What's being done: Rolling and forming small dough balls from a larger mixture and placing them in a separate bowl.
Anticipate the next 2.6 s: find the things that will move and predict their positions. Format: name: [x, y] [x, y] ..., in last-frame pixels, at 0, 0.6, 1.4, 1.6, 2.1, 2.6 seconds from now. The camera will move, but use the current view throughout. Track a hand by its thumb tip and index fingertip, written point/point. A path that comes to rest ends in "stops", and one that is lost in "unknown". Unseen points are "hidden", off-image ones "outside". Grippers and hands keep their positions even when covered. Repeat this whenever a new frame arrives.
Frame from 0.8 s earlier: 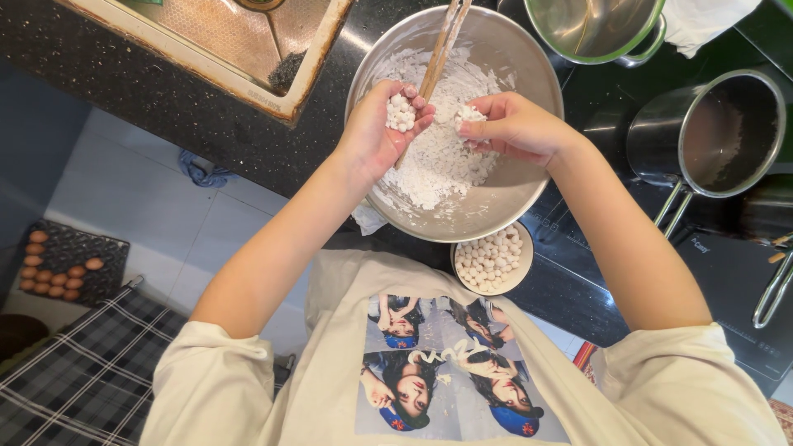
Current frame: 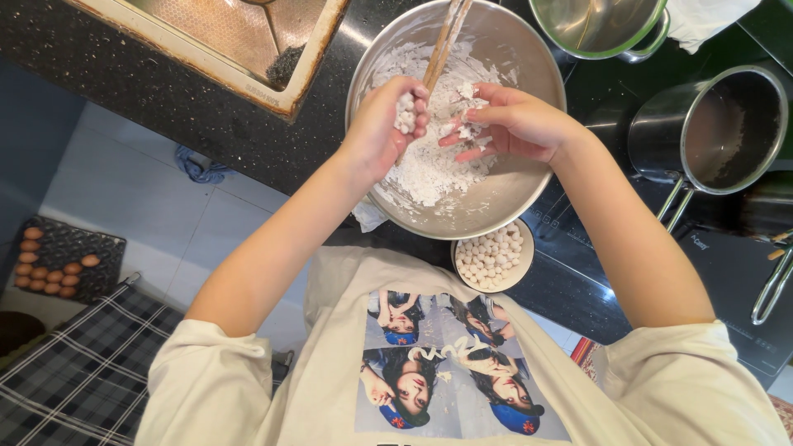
handful of small white dough balls: [405, 113] hidden hidden [422, 120] hidden hidden
clump of crumbly white dough: [471, 116] [477, 128] [485, 130] [489, 124] [484, 119] [485, 115]
left hand: [414, 82]/[417, 97] [457, 98]/[461, 114] [462, 110]/[462, 113] [435, 90]/[438, 108] [464, 97]/[471, 115] [486, 137]/[484, 128]
right hand: [467, 114]/[449, 100] [472, 110]/[460, 120] [490, 84]/[467, 115] [504, 81]/[474, 96] [512, 89]/[477, 95] [498, 98]/[474, 106]

